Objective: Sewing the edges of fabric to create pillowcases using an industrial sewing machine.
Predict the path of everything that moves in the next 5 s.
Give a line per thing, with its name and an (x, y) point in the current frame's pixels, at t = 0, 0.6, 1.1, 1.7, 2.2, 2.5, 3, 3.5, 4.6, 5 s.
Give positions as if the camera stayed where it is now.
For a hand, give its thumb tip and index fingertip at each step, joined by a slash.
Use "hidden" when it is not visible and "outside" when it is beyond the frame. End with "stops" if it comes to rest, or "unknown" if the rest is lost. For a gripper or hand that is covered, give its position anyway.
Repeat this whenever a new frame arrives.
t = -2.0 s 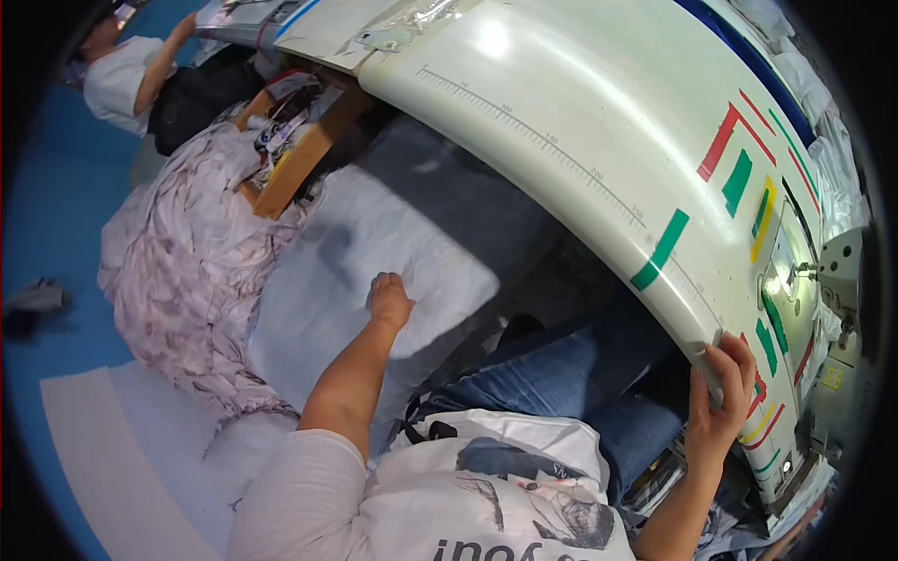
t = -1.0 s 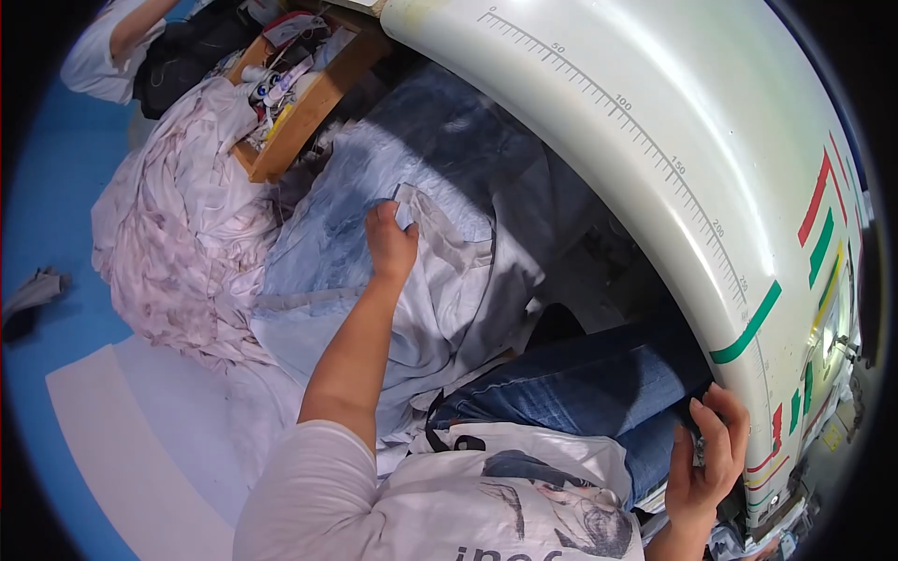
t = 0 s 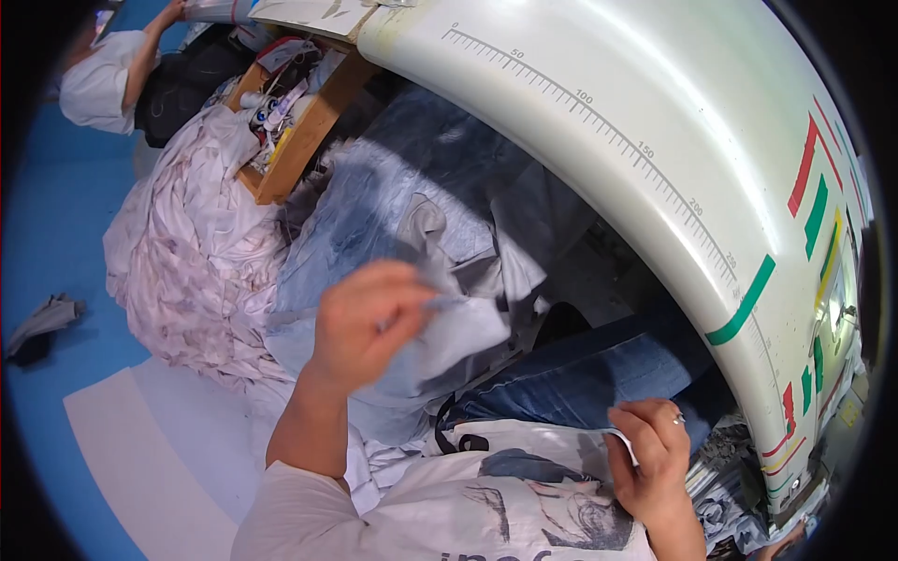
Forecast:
pale blue-gray pillowcase fabric: (442, 316) (439, 334) (432, 389) (447, 366) (416, 382) (404, 389) outside hidden (708, 442) (698, 421)
left hand: (420, 291)/(415, 281) (393, 292)/(404, 283) (473, 368)/(469, 361) (414, 394)/(404, 390) (359, 387)/(357, 382) (348, 381)/(344, 375) (140, 520)/(123, 499) unknown
right hand: (617, 438)/(620, 413) (570, 430)/(571, 410) (500, 370)/(506, 361) (680, 418)/(683, 413) (686, 419)/(688, 413) (682, 430)/(684, 422) (698, 533)/(699, 521) unknown

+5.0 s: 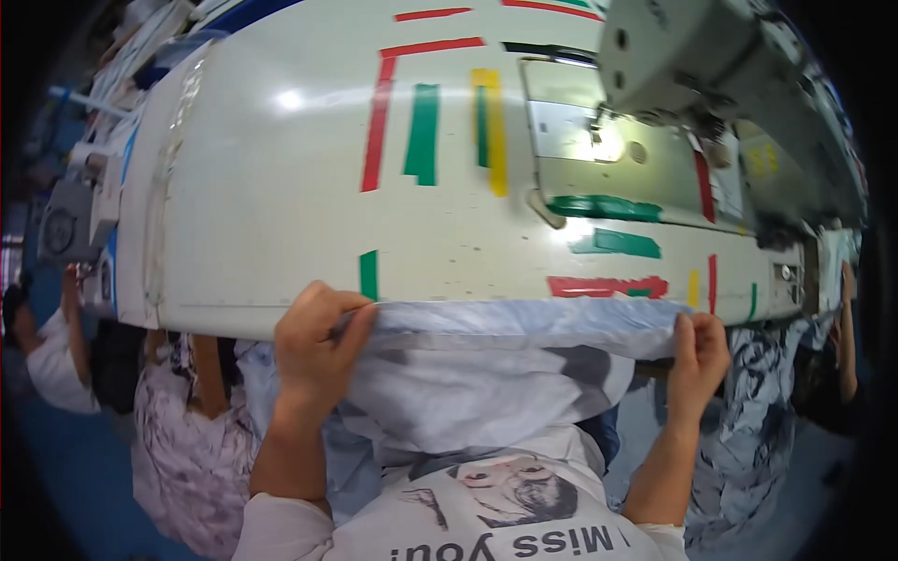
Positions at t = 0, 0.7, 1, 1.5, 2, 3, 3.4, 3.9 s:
pale blue-gray pillowcase fabric: (477, 386) (528, 360) (574, 314) (577, 282) (584, 272) (585, 285) (590, 293) (592, 290)
left hand: (367, 308)/(359, 309) (449, 264)/(437, 267) (591, 225)/(598, 215) (558, 154)/(560, 142) (554, 157)/(551, 144) (576, 248)/(591, 172) (584, 258)/(587, 181) (582, 262)/(587, 184)
right hand: (683, 316)/(683, 326) (779, 330)/(774, 327) (708, 268)/(735, 230) (610, 159)/(614, 167) (633, 168)/(634, 160) (649, 153)/(657, 136) (650, 155)/(658, 135) (643, 173)/(653, 157)

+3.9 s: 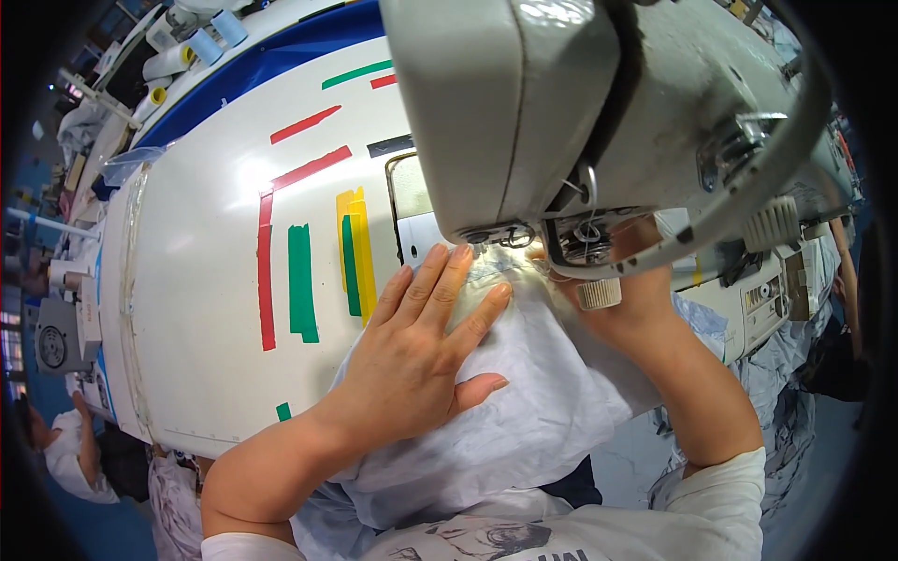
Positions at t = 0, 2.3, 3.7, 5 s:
pale blue-gray pillowcase fabric: (505, 414) (204, 172) (330, 283) (344, 336)
right hand: (567, 260)/(575, 241) (544, 493)/(539, 480) (514, 508)/(506, 506) (509, 481)/(501, 481)

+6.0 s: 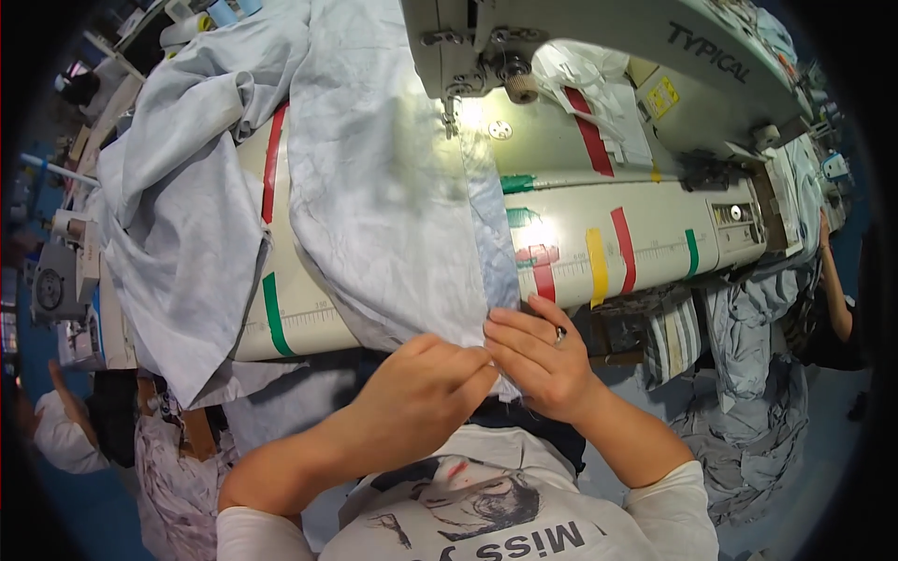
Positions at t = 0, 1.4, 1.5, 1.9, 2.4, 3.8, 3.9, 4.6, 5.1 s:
pale blue-gray pillowcase fabric: (330, 196) (258, 78) (253, 75) (293, 70) (297, 69) (257, 76) (254, 71) (177, 154) (212, 340)
left hand: (469, 404)/(479, 379) (454, 27)/(454, 19) (444, 21)/(444, 12) (434, 223)/(456, 184) (416, 188)/(438, 162) (262, 105)/(274, 86) (252, 98)/(265, 77) unknown
right hand: (507, 364)/(492, 343) (489, 243)/(462, 217) (483, 233)/(454, 200) (485, 237)/(471, 207) (472, 215)/(461, 177) (488, 247)/(479, 202) (483, 253)/(472, 208) (483, 358)/(474, 326) (411, 380)/(357, 366)

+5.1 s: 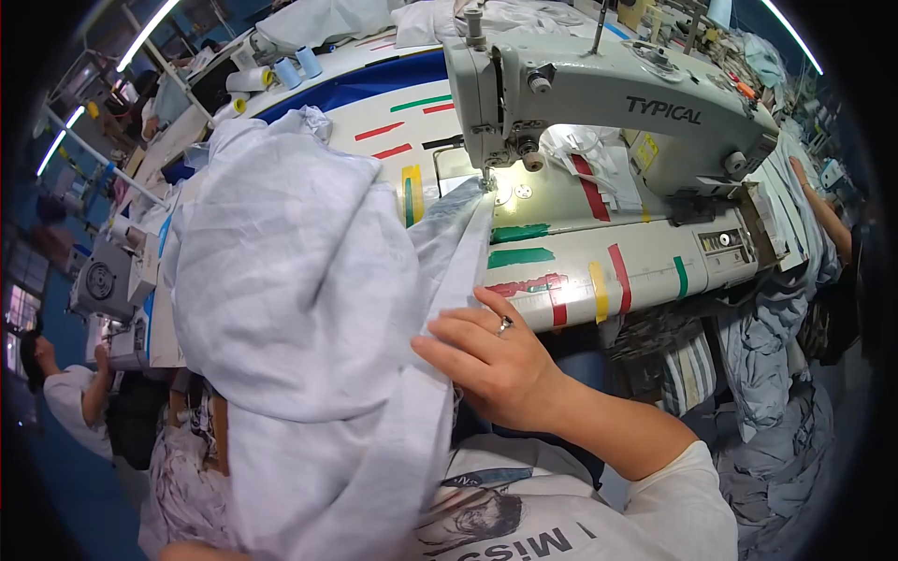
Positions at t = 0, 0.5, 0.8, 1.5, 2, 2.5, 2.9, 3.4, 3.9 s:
pale blue-gray pillowcase fabric: (309, 323) (372, 282) (392, 280) (391, 252) (418, 253) (418, 247) (405, 233) stops
narrow white ribbon strip: hidden hidden hidden hidden hidden (562, 177) (516, 220) (560, 214) (504, 210)
left hand: outside (389, 212)/(385, 210) (450, 205)/(441, 199) (460, 203)/(470, 190) (472, 238)/(478, 226) (473, 245)/(488, 228) (491, 300)/(504, 289) (483, 295)/(495, 282) (450, 240)/(439, 213)
right hand: (466, 370)/(432, 346) (516, 418)/(504, 407) (524, 432)/(514, 425) (535, 411)/(524, 396) (556, 184)/(570, 170) (570, 212)/(567, 205) (540, 273)/(528, 247) (622, 175)/(610, 161) (576, 237)/(559, 213)

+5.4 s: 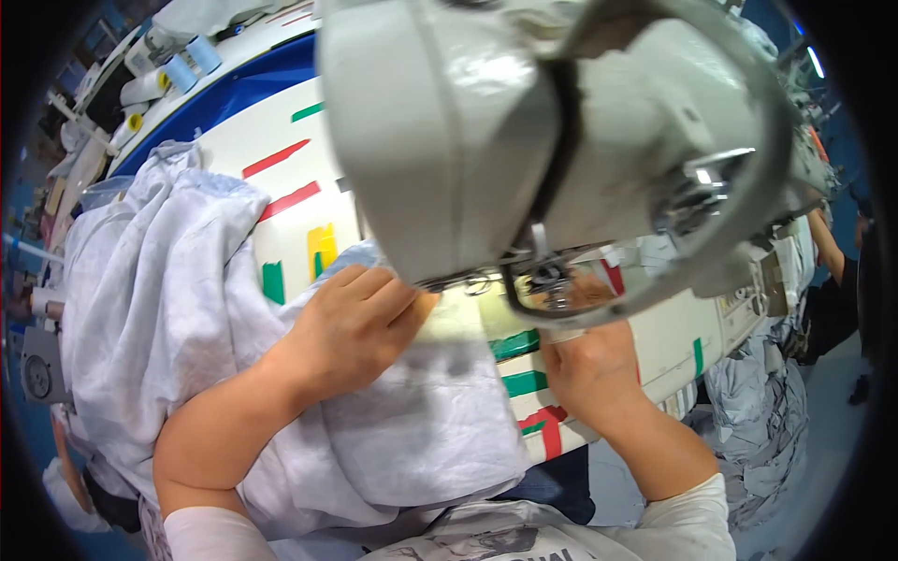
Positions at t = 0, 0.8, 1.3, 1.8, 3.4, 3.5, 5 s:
pale blue-gray pillowcase fabric: (302, 393) (313, 404) (286, 399) (286, 388) (287, 403) (286, 403) (287, 432)
narrow white ribbon strip: (470, 297) (450, 307) (467, 288) (445, 288) (463, 276) (463, 276) (488, 255)
left hand: (412, 317)/(412, 309) (402, 312)/(405, 301) (399, 319)/(425, 289) (394, 306)/(410, 290) (404, 312)/(432, 283) (404, 312)/(433, 284) (412, 514)/(399, 502)
right hand: (551, 327)/(542, 290) (539, 329)/(539, 286) (545, 319)/(545, 297) (549, 316)/(546, 295) (548, 256)/(567, 272) (548, 256)/(566, 271) (468, 514)/(475, 493)

